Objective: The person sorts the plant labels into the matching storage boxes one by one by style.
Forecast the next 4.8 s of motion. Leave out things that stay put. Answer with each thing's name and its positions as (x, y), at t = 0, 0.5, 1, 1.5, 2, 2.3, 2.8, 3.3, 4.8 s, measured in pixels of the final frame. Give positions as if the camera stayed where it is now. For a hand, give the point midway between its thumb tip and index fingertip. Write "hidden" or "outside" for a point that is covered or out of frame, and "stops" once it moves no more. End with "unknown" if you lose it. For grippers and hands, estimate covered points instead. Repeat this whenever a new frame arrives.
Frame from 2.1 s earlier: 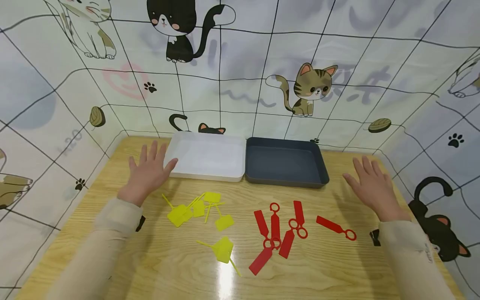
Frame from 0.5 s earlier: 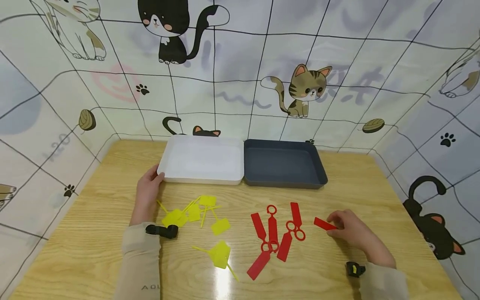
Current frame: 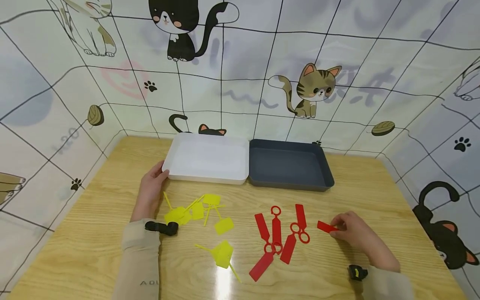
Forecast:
red plant label with ring: (331, 228) (329, 226) (329, 226) (327, 224) (337, 228) (336, 227) (330, 225) (323, 221) (318, 209)
right hand: (334, 231) (333, 230) (334, 229) (333, 229) (354, 239) (355, 238) (347, 234) (341, 228) (338, 211)

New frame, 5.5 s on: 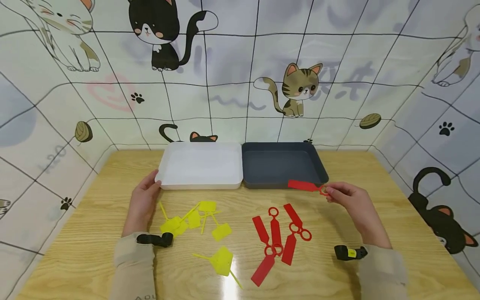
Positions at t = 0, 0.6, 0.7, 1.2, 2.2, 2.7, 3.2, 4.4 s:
red plant label with ring: (309, 187) (303, 173) (303, 172) (308, 168) (317, 173) (316, 172) (314, 171) (312, 171)
right hand: (330, 189) (323, 175) (323, 174) (327, 174) (327, 175) (324, 176) (319, 179) (313, 181)

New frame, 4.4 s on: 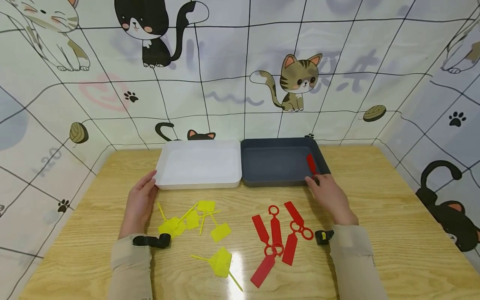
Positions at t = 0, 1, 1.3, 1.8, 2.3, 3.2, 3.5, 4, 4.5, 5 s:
red plant label with ring: (297, 218) (297, 218) (297, 218) (297, 218) (297, 218) (297, 218) (297, 219) (298, 220) (296, 208) (296, 206)
right hand: (314, 179) (314, 178) (314, 178) (315, 175) (307, 181) (292, 206) (292, 211) (293, 211) (295, 206) (298, 209)

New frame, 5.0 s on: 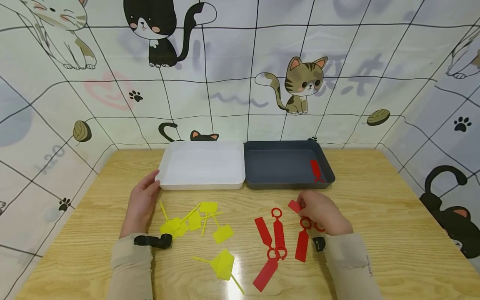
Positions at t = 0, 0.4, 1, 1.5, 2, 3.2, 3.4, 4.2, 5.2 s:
red plant label with ring: (299, 209) (298, 209) (301, 199) (295, 188) (290, 173) (293, 178) stops
right hand: (302, 211) (300, 210) (301, 194) (297, 184) (295, 169) (305, 175) (303, 177) (305, 169) (304, 165)

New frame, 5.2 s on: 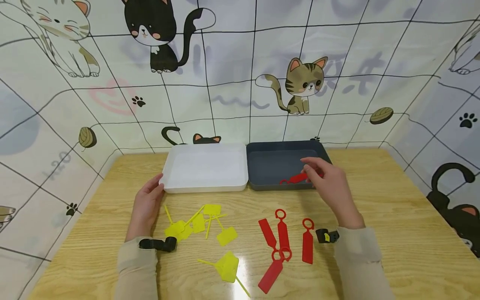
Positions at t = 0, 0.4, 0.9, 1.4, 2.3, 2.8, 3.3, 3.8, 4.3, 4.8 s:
red plant label with ring: (307, 242) (307, 242) (307, 242) (307, 243) (300, 222) (301, 219) (301, 218) (303, 218) (305, 212) (303, 209)
right hand: (306, 165) (301, 189) (310, 215) (309, 226) (316, 219) (318, 221) (318, 221) (321, 223) (320, 219) (320, 213)

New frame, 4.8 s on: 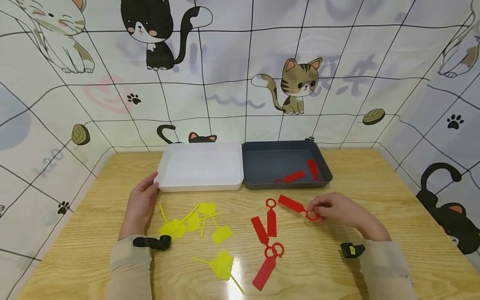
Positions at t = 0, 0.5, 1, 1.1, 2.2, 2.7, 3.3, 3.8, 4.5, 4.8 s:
red plant label with ring: (298, 208) (304, 182) (297, 169) (296, 165) (298, 163) (293, 167) (291, 168) (289, 168) stops
right hand: (315, 211) (316, 188) (306, 168) (306, 165) (301, 164) (299, 164) (294, 168) (289, 172) (286, 174) (285, 173)

